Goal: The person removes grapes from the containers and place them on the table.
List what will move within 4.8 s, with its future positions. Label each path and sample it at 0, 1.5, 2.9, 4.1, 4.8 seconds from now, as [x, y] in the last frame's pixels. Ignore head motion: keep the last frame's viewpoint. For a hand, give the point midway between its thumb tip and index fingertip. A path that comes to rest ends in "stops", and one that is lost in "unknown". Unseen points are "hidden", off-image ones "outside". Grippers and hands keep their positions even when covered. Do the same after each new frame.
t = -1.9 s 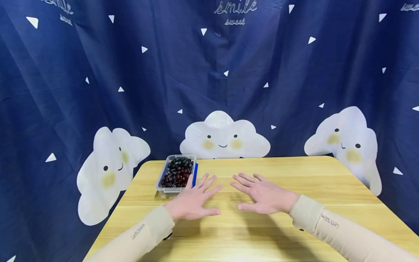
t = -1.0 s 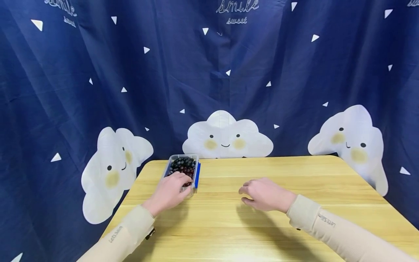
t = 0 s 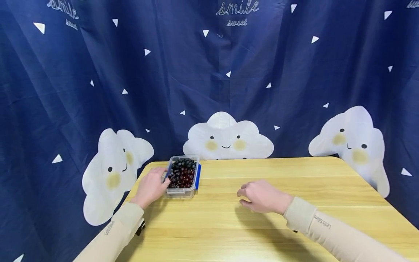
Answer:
right hand: [240, 202] [229, 187] [195, 172] [194, 169] [200, 172]

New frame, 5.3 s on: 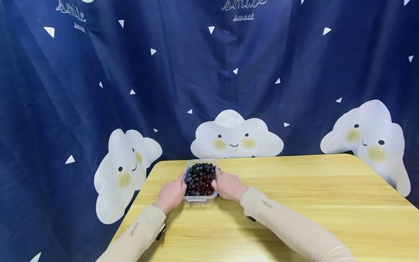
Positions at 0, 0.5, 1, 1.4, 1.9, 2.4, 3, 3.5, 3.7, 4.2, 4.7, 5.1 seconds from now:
clear plastic container with blue clips: [201, 181] [205, 185] [209, 190] [212, 194] [214, 198] stops
bunch of black grapes: [203, 170] [206, 173] [210, 176] [213, 180] stops
left hand: [183, 178] [186, 182] [190, 186] [193, 188] [194, 193] [194, 193] [196, 189] [196, 185] stops
right hand: [213, 175] [218, 178] [222, 183] [225, 187] [228, 189] [228, 190] [228, 190] [228, 190] [228, 190] [222, 182] [218, 179] [226, 183]

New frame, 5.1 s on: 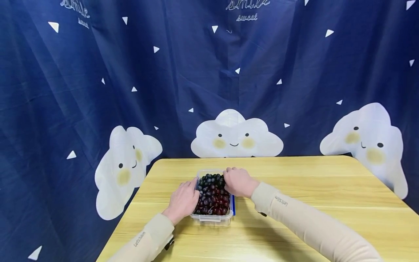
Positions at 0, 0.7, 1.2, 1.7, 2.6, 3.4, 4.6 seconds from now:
clear plastic container with blue clips: [213, 197] [222, 197] stops
bunch of black grapes: [213, 180] [222, 181] [221, 181] [221, 181] [221, 183] [219, 184] [221, 175]
right hand: [226, 182] [235, 183] [226, 177] [216, 178] [213, 181] [215, 182] [214, 174]

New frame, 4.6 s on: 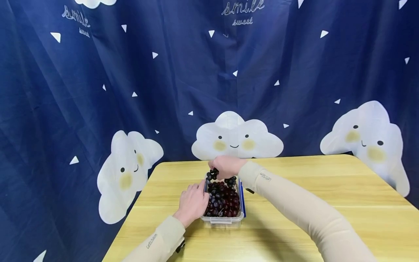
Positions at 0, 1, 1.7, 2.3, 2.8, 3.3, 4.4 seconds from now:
bunch of black grapes: [221, 176] [224, 169] [240, 170] [257, 176] [262, 181] [264, 187] [266, 192]
right hand: [214, 175] [220, 166] [237, 166] [254, 171] [260, 177] [260, 183] [257, 185]

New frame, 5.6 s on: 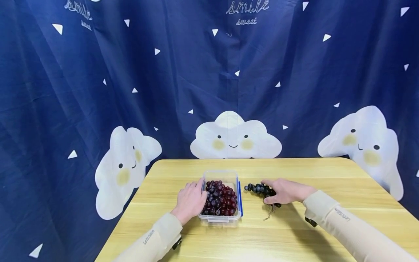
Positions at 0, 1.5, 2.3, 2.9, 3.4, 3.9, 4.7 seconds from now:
bunch of black grapes: [264, 193] [262, 199] [262, 198] [255, 195] stops
right hand: [262, 191] [250, 183] [253, 189] [248, 185] [245, 179] [246, 178] [250, 203]

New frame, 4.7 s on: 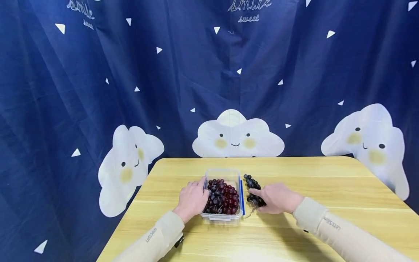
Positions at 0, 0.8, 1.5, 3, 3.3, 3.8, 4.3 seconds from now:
right hand: [252, 202] [254, 205] [248, 195] [251, 186] [252, 185] [250, 184] [249, 180]

